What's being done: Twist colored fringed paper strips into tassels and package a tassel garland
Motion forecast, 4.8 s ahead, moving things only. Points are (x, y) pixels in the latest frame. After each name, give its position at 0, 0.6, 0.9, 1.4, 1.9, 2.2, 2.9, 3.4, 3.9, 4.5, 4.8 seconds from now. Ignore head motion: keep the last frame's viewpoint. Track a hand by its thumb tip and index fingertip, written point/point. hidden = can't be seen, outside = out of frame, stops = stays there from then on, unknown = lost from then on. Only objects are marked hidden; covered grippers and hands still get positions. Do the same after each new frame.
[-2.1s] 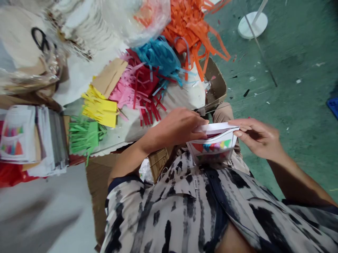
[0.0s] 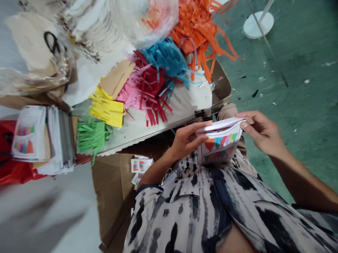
tassel garland packet with printed insert: (219, 142) (218, 144) (219, 147) (210, 145) (172, 155) (146, 171) (133, 154) (168, 145) (189, 129) (193, 121) (193, 118)
tan kraft paper card: (117, 78) (117, 78) (117, 78) (117, 78) (117, 78) (117, 78) (117, 73) (198, 63) (212, 77) (220, 85) (220, 78)
left hand: (208, 137)/(212, 124) (211, 136)/(211, 131) (205, 136)/(211, 131) (207, 144)/(199, 140) (169, 150)/(162, 146) (136, 158)/(132, 148) (100, 129)/(112, 126) (156, 91)/(163, 92) (190, 85)/(192, 86) (195, 82)/(195, 84) (192, 78)/(192, 80)
right hand: (240, 124)/(236, 117) (238, 129)/(237, 121) (227, 134)/(222, 125) (219, 135)/(209, 129) (177, 140)/(156, 144) (144, 146)/(129, 151) (118, 90)/(114, 91) (188, 105)/(178, 106) (229, 74)/(226, 58) (209, 56)/(209, 57) (232, 66)/(231, 56)

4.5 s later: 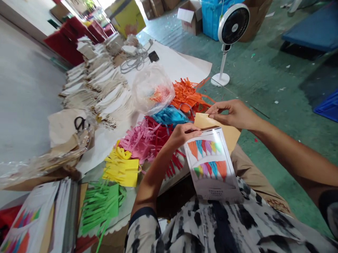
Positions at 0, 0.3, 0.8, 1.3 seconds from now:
tassel garland packet with printed insert: (211, 165) (210, 162) (213, 157) (216, 156)
left hand: (203, 133)/(201, 133) (198, 131)/(198, 130) (201, 128)/(201, 127) (204, 125)/(203, 125)
right hand: (208, 118)/(207, 116) (226, 119)/(220, 112) (236, 113)/(234, 107) (241, 113)/(240, 102)

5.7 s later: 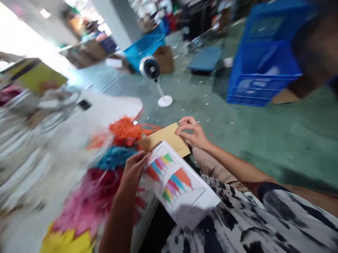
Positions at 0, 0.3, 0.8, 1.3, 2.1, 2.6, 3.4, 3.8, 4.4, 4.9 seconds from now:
tassel garland packet with printed insert: (177, 184) (165, 175) (163, 167) (154, 167) (185, 192) (204, 206) (211, 198) stops
left hand: (155, 149)/(155, 152) (143, 154)/(145, 157) (146, 151)/(146, 153) (142, 151)/(145, 149) (178, 175)/(179, 171) (194, 191)/(191, 185) (201, 183)/(198, 174) (199, 181)/(198, 175) (200, 184)/(197, 175) (200, 186)/(199, 176)
right hand: (176, 135)/(177, 134) (164, 132)/(167, 129) (155, 145)/(158, 142) (145, 149)/(146, 136) (180, 176)/(177, 160) (199, 182)/(198, 168) (203, 180)/(200, 174) (203, 177)/(198, 169) (200, 175)/(196, 168) (203, 176)/(199, 177)

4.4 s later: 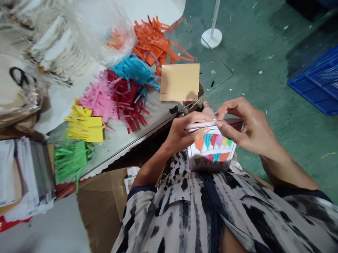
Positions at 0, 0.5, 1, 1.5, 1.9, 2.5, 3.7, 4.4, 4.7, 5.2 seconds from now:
tassel garland packet with printed insert: (211, 146) (213, 147) (213, 147) (214, 125) (214, 124) (213, 132) (212, 136) (216, 93) (201, 102) (209, 102)
left hand: (211, 133)/(214, 124) (211, 134)/(214, 126) (207, 131)/(206, 124) (206, 126)/(199, 120) (207, 135)/(199, 101) (208, 120)/(202, 110) (196, 110)/(201, 103) (190, 120)/(194, 109) (202, 113)/(201, 109) (231, 152)/(229, 141)
right hand: (216, 126)/(218, 116) (219, 128)/(215, 126) (224, 127)/(221, 121) (227, 126)/(232, 102) (225, 126)/(226, 116) (226, 123)/(225, 110) (230, 118)/(228, 111) (247, 102)/(247, 99) (220, 123)/(222, 114) (236, 114)/(239, 98)

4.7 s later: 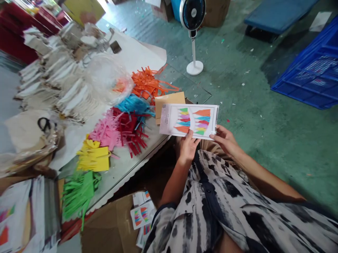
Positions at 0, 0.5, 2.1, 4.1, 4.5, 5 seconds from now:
tassel garland packet with printed insert: (189, 121) (194, 120) (253, 120) hidden hidden hidden
left hand: (192, 130)/(191, 126) (222, 160)/(221, 151) (199, 136)/(196, 132) (79, 172)/(85, 170) (66, 209)/(71, 209) (89, 199)/(96, 203)
right hand: (208, 136)/(210, 128) (217, 127)/(217, 113) (263, 132)/(266, 129) (146, 121)/(148, 119) (93, 173)/(102, 172) (92, 177)/(95, 176)

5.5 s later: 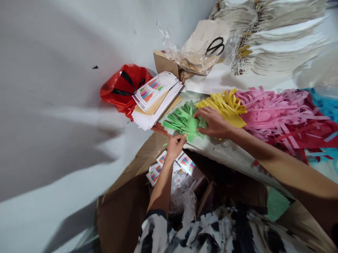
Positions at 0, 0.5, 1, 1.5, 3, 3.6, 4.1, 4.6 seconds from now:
stack of green fringed paper: (186, 121) (187, 125) (190, 121) (192, 121) (206, 119) (199, 122) (187, 120) (186, 117)
left hand: (187, 134)/(185, 144) (186, 128)/(195, 114) (195, 133)/(198, 124) (191, 140)/(192, 144) unknown
right hand: (197, 128)/(191, 120) (196, 132)/(195, 126) (201, 131)/(198, 127) (203, 135)/(201, 138) (209, 92)/(213, 99) unknown

